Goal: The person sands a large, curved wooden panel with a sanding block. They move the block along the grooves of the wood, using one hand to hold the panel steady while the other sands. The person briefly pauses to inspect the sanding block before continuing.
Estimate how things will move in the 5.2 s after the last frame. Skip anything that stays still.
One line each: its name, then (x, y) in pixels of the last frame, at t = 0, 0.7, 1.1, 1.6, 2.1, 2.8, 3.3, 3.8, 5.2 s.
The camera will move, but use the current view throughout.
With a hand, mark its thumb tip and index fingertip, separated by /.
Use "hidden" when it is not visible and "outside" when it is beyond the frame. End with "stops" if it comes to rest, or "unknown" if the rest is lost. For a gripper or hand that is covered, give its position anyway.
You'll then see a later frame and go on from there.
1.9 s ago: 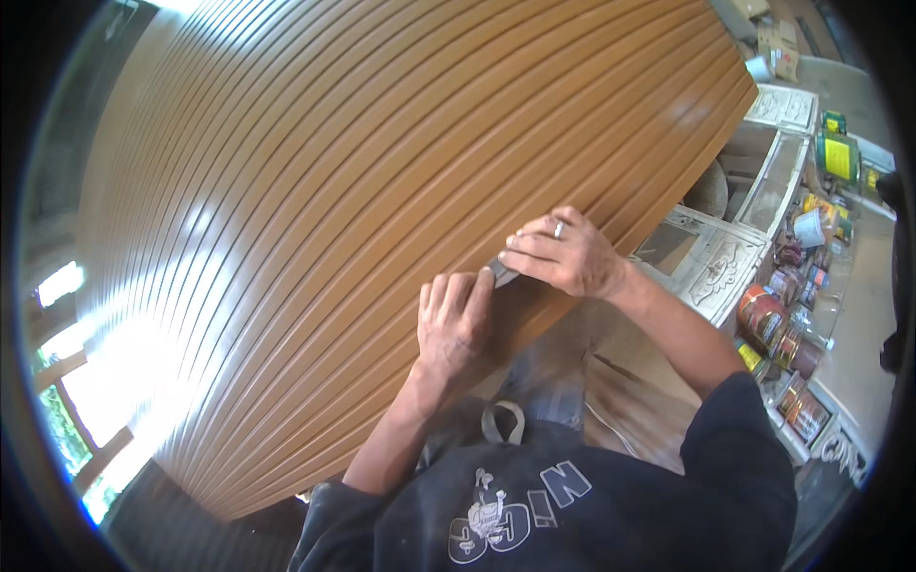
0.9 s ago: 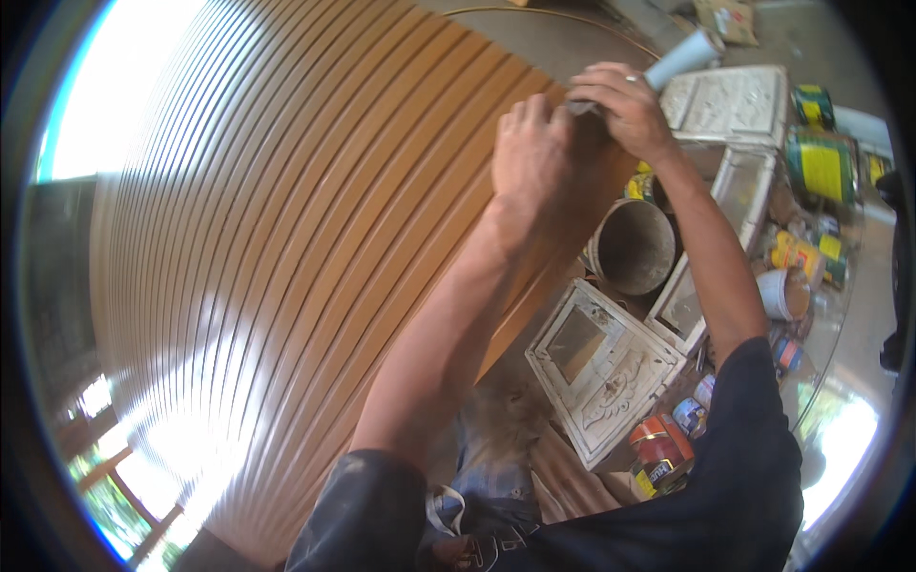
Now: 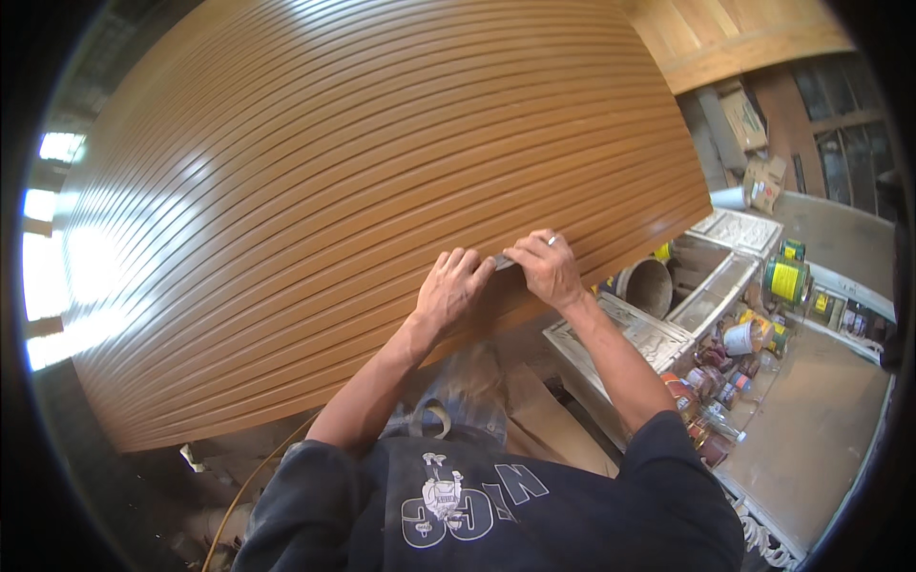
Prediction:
folded dark sandpaper block: (502, 263) (212, 388) (161, 409) (137, 420) (134, 420) (138, 403) (137, 404) (143, 403) (211, 383)
left hand: (479, 283)/(492, 261) (208, 400)/(206, 388) (159, 416)/(156, 408) (136, 425)/(134, 419) (133, 423)/(131, 418) (138, 405)/(138, 399) (137, 405)/(135, 400) (142, 403)/(138, 399) (203, 388)/(197, 382)
right hand: (520, 261)/(509, 252) (223, 387)/(215, 381) (169, 408)/(163, 404) (141, 421)/(138, 417) (138, 420)/(136, 417) (141, 403)/(136, 396) (140, 405)/(135, 399) (147, 404)/(142, 398) (247, 369)/(244, 371)

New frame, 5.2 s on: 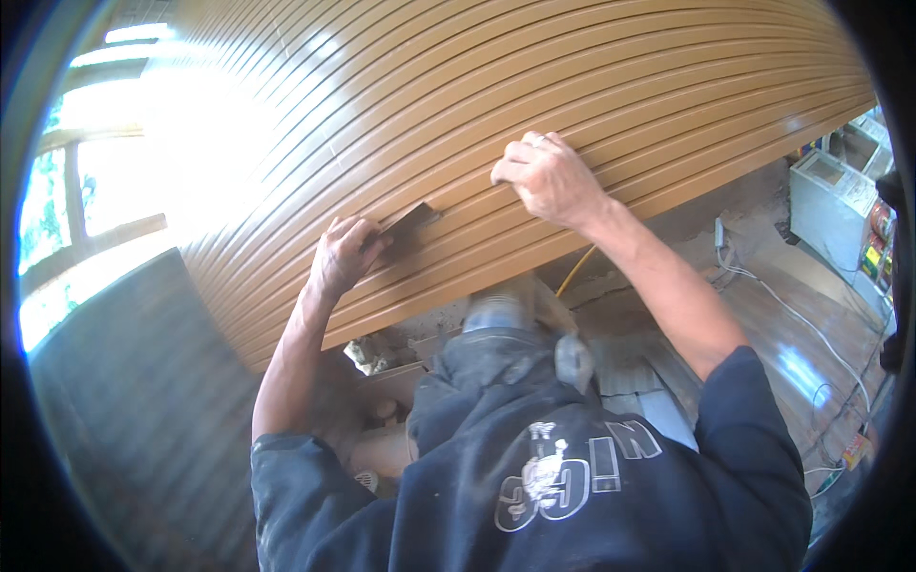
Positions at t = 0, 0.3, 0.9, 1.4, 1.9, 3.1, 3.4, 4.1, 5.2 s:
folded dark sandpaper block: (404, 229) (395, 234) (404, 240) (396, 252) (398, 248) (674, 133) (750, 105) (377, 264) (818, 87)
left hand: (386, 241)/(375, 232) (378, 250)/(369, 233) (387, 247)/(380, 236) (380, 260)/(374, 246) (383, 258)/(375, 246) (648, 138)/(644, 130) (729, 104)/(724, 104) (366, 267)/(363, 258) (808, 84)/(804, 80)
right hand: (515, 173)/(505, 179) (678, 128)/(670, 122) (414, 210)/(421, 210) (412, 227)/(412, 223) (417, 222)/(421, 221) (695, 123)/(685, 114) (754, 104)/(750, 97) (395, 239)/(398, 233) (822, 85)/(818, 78)

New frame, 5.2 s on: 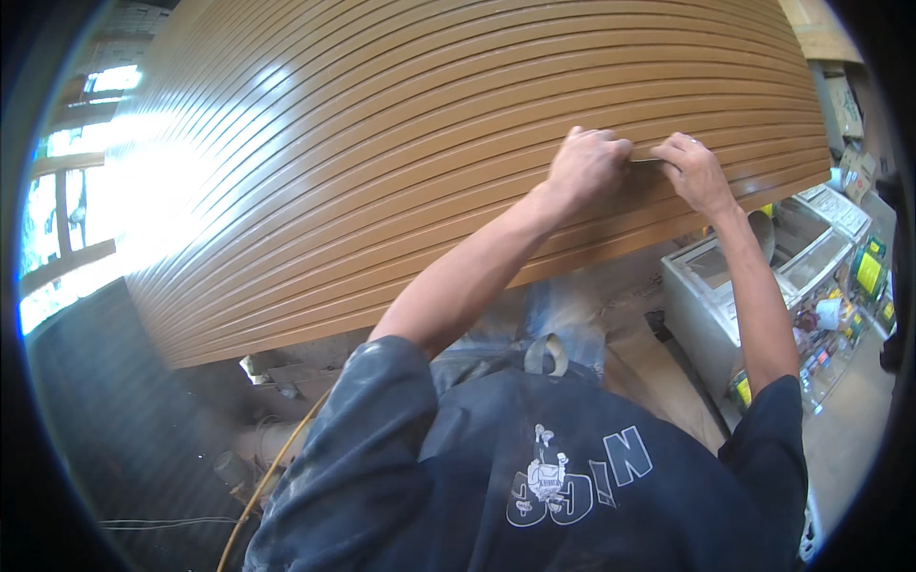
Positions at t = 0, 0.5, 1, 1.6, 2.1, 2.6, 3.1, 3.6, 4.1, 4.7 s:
folded dark sandpaper block: (644, 172) (450, 223) (518, 202) (766, 152) (815, 143) (791, 149) (370, 365) (718, 264) (830, 252) (847, 236)
left hand: (620, 170)/(612, 165) (432, 224)/(428, 214) (495, 205)/(491, 199) (756, 149)/(756, 143) (810, 139)/(807, 136) (781, 142)/(778, 138) (370, 340)/(354, 336) (691, 276)/(674, 274) (827, 261)/(812, 264) (843, 262)/(845, 238)
right hand: (660, 165)/(652, 156) (484, 206)/(477, 203) (548, 185)/(545, 188) (779, 140)/(773, 140) (821, 141)/(819, 135) (798, 142)/(795, 137) (402, 349)/(401, 332) (756, 287)/(729, 241) (837, 256)/(830, 231) (849, 246)/(843, 229)

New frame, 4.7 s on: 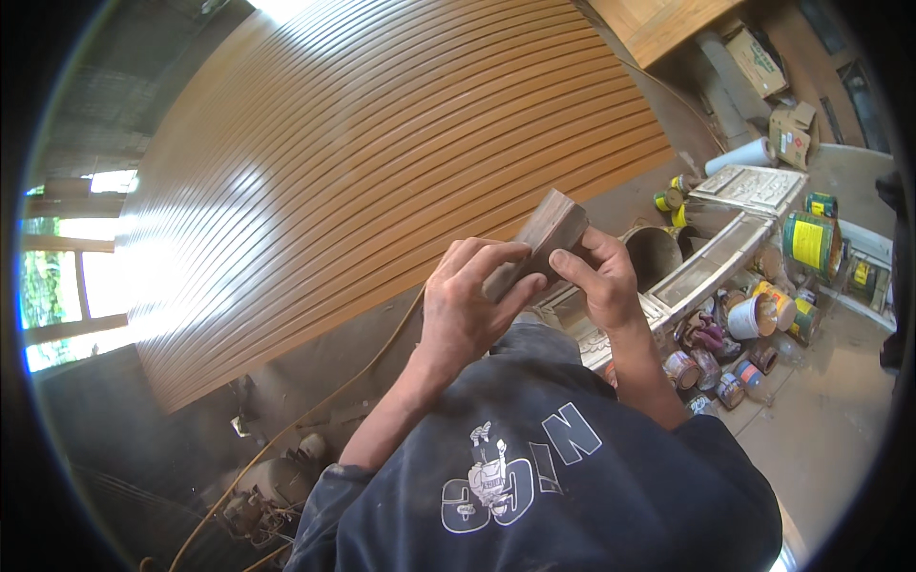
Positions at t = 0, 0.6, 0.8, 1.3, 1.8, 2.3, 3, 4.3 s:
folded dark sandpaper block: (541, 243) (561, 275) (559, 283) (538, 255) (525, 248) (564, 295) (518, 247) (524, 248)
left hand: (535, 281)/(523, 250) (547, 287)/(542, 280) (546, 290)/(541, 284) (506, 262)/(504, 264) (503, 266)/(498, 268) (550, 335)/(547, 259) (505, 260)/(486, 237) (518, 254)/(508, 246)
right hand: (555, 254)/(543, 236) (565, 277)/(568, 265) (564, 282)/(564, 269) (562, 262)/(554, 231) (526, 246)/(529, 216) (584, 275)/(584, 285) (540, 239)/(525, 221) (510, 222)/(517, 220)

